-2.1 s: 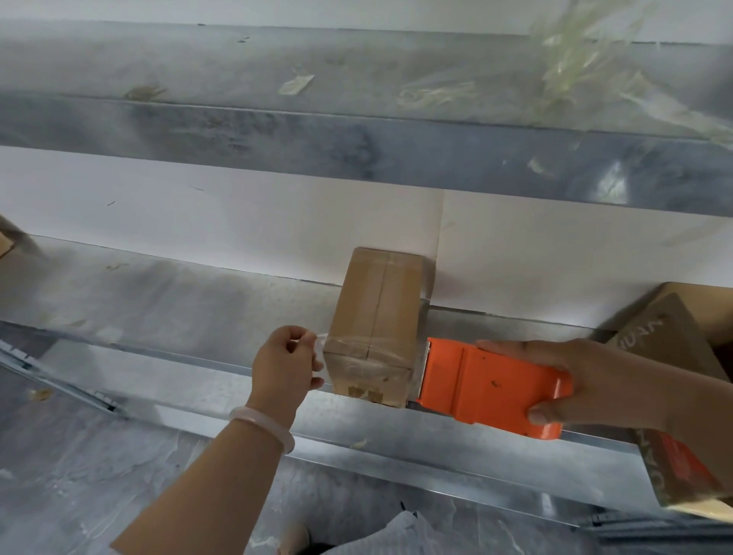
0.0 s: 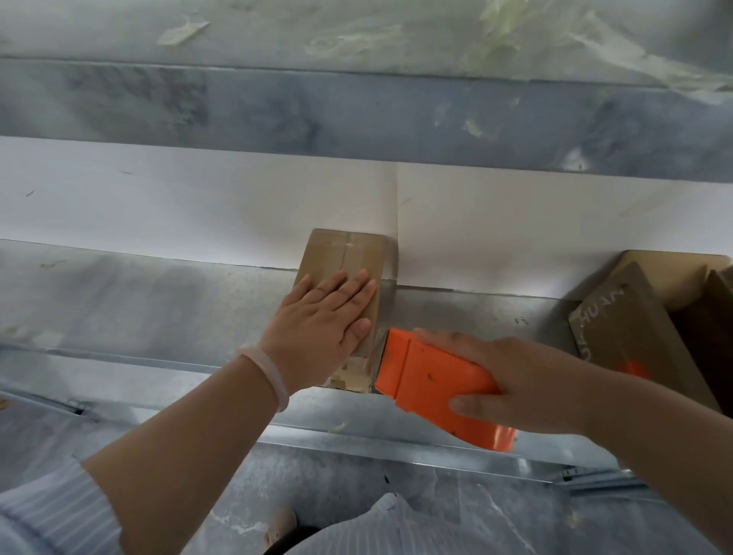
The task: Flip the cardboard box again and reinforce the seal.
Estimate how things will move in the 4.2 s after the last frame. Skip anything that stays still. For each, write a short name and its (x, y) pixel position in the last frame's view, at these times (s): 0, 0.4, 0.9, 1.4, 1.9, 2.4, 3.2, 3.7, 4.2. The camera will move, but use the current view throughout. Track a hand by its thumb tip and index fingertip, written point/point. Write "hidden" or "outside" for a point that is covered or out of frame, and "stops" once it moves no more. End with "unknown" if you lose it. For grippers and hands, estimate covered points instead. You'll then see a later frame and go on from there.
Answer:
orange tape dispenser: (444, 389) (461, 391) (432, 390) (449, 387) (501, 394) (508, 387) (425, 384) (424, 390) (423, 401)
left hand: (363, 318)/(368, 285) (365, 318)/(371, 283) (366, 320)/(374, 281) (365, 320)/(371, 286) (367, 319)/(371, 287) (367, 318)/(372, 282) (366, 319)/(377, 279) stops
right hand: (443, 410)/(409, 329) (462, 399)/(438, 360) (409, 386)/(387, 349) (431, 385)/(407, 352) (498, 410)/(465, 362) (509, 405)/(475, 357) (403, 370)/(381, 340) (401, 387)/(385, 344) (393, 410)/(390, 353)

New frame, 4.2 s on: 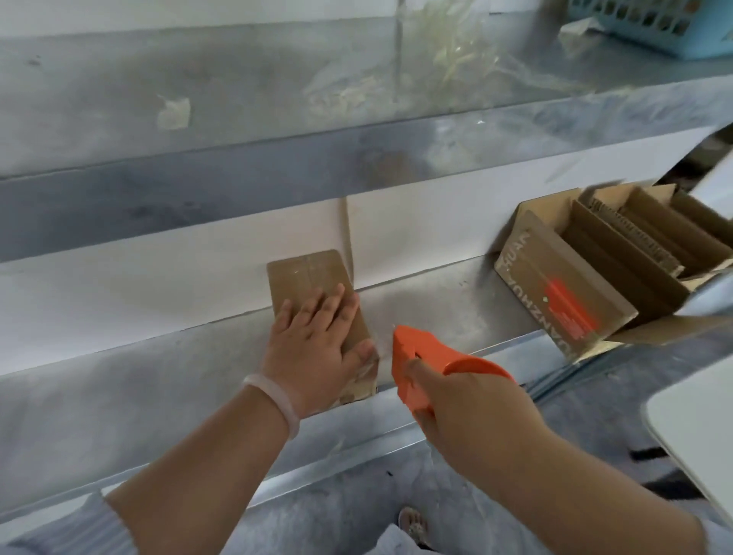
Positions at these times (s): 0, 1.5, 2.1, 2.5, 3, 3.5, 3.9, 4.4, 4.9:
orange tape dispenser: (444, 372) (431, 295) (431, 305) stops
left hand: (369, 336)/(354, 287) (369, 336)/(352, 303) (370, 336)/(353, 299) (370, 341)/(354, 297) (368, 337)/(351, 297) (342, 343)/(336, 332) (322, 371)/(330, 333) (313, 346)/(269, 317) (289, 345)/(271, 321)
right hand: (422, 392)/(399, 346) (452, 327)/(419, 293) (422, 327)/(410, 314) (385, 349)/(390, 356) (370, 350)/(371, 340) (358, 358)/(349, 328) (367, 356)/(348, 326) (359, 342)/(363, 314) (363, 336)/(359, 312)

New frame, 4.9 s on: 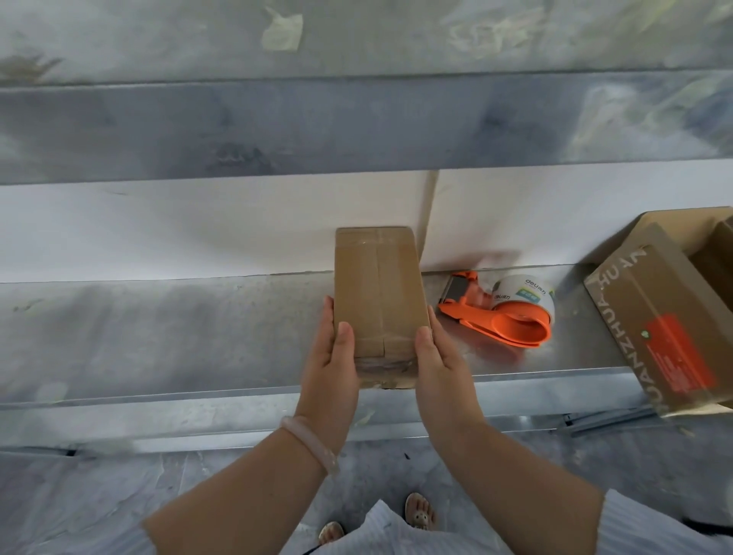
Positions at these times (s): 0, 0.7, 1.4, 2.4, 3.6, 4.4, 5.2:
small plain taped cardboard box: (380, 307) (384, 306) (411, 334) (371, 341) (318, 345) (125, 357) (41, 336)
left hand: (344, 319)/(330, 290) (367, 328)/(344, 294) (394, 359)/(367, 316) (326, 324)/(319, 284) (298, 383)/(238, 339) outside outside
right hand: (422, 328)/(422, 301) (412, 329)/(420, 301) (487, 339)/(465, 334) (413, 320)/(419, 275) (352, 344)/(355, 276) (26, 369)/(18, 293) outside

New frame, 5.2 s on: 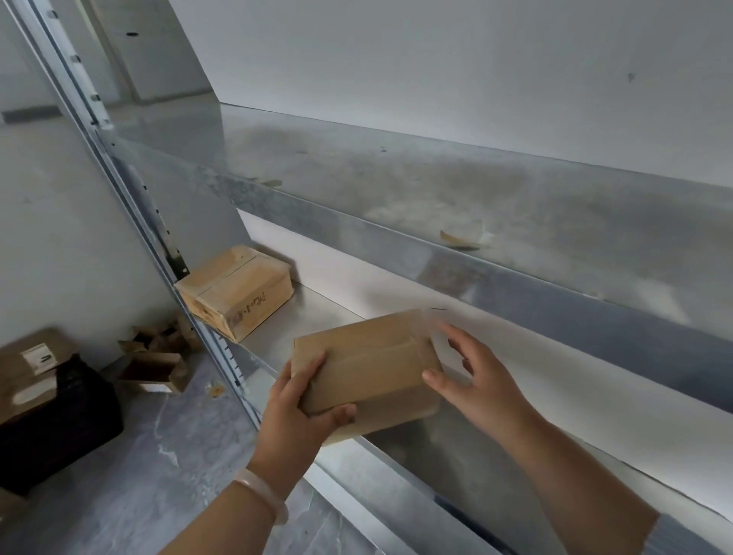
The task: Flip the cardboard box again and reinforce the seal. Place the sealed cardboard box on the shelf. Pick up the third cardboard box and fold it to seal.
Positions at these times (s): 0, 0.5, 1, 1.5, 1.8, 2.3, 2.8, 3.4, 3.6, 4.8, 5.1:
small plain taped cardboard box: (366, 373) (307, 346) (300, 339) (314, 338) (299, 319) (305, 309) stops
left hand: (358, 416)/(331, 352) (303, 354)/(267, 322) (271, 340)/(241, 303) (251, 341)/(271, 317) (256, 321)/(267, 299) (305, 324)/(325, 301) outside unknown
right hand: (422, 369)/(438, 317) (355, 352)/(362, 303) (298, 338)/(313, 297) (290, 330)/(310, 292) (287, 325)/(314, 288) (315, 346)/(353, 316) outside unknown

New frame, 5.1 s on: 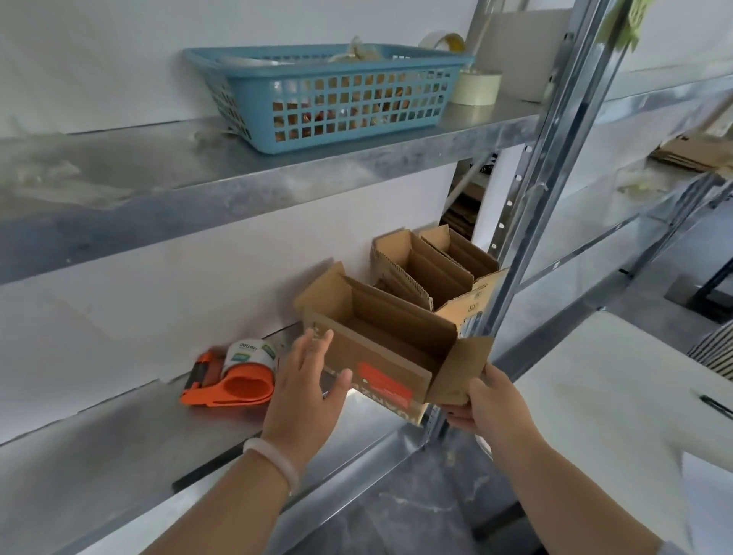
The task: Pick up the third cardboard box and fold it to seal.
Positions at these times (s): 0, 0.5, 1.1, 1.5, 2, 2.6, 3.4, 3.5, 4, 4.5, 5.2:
cardboard box with orange label and white lettering: (384, 346) (386, 349) (371, 341) (235, 356) (48, 465) (63, 462) (65, 466) (68, 466) (66, 460) (64, 462) (66, 468)
left hand: (347, 369)/(330, 328) (315, 300)/(294, 287) (270, 305)/(284, 298) (64, 392)/(83, 365) outside outside outside outside outside outside outside
right hand: (460, 367)/(456, 362) (435, 368)/(446, 347) (446, 377)/(461, 335) (317, 350)/(316, 307) (119, 427)/(125, 379) (83, 420)/(86, 368) (76, 453)/(110, 381) (82, 453)/(108, 387) (108, 458)/(93, 456) (92, 470)/(77, 449) (61, 534)/(58, 450)

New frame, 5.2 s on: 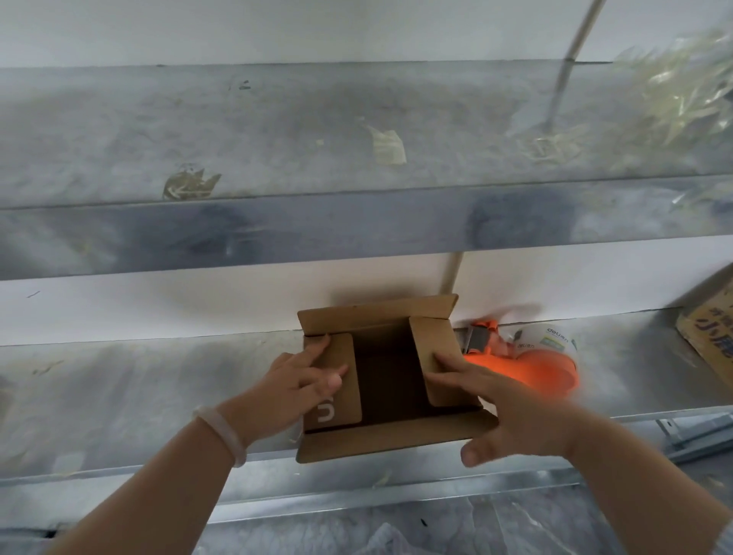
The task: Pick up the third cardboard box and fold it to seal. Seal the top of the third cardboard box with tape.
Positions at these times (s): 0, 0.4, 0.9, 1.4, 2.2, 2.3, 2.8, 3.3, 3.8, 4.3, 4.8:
orange tape dispenser: (525, 358) (525, 358) (525, 358) (525, 358) (525, 358) (525, 358) (525, 357) (631, 352) (607, 345) (594, 337) (573, 328)
cardboard box with orange label and white lettering: (389, 380) (389, 373) (387, 378) (386, 382) (401, 383) (400, 384) (407, 383) (486, 398) (541, 389) (567, 394) (556, 395)
left hand: (336, 377)/(350, 368) (327, 398)/(337, 370) (341, 396)/(289, 317) (339, 384)/(327, 348) (355, 366)/(340, 343) (354, 368)/(341, 345) (360, 368)/(349, 346) (434, 381)/(421, 360) (499, 356)/(480, 337) (568, 392)/(531, 346) (563, 385)/(533, 364)
right hand: (457, 461)/(423, 372) (458, 374)/(451, 363) (442, 383)/(473, 295) (443, 379)/(441, 336) (465, 378)/(457, 340) (497, 363)/(489, 332) (546, 379)/(545, 329) (657, 397)/(678, 348) (632, 404)/(676, 344) (616, 392)/(656, 343) (599, 381)/(629, 327)

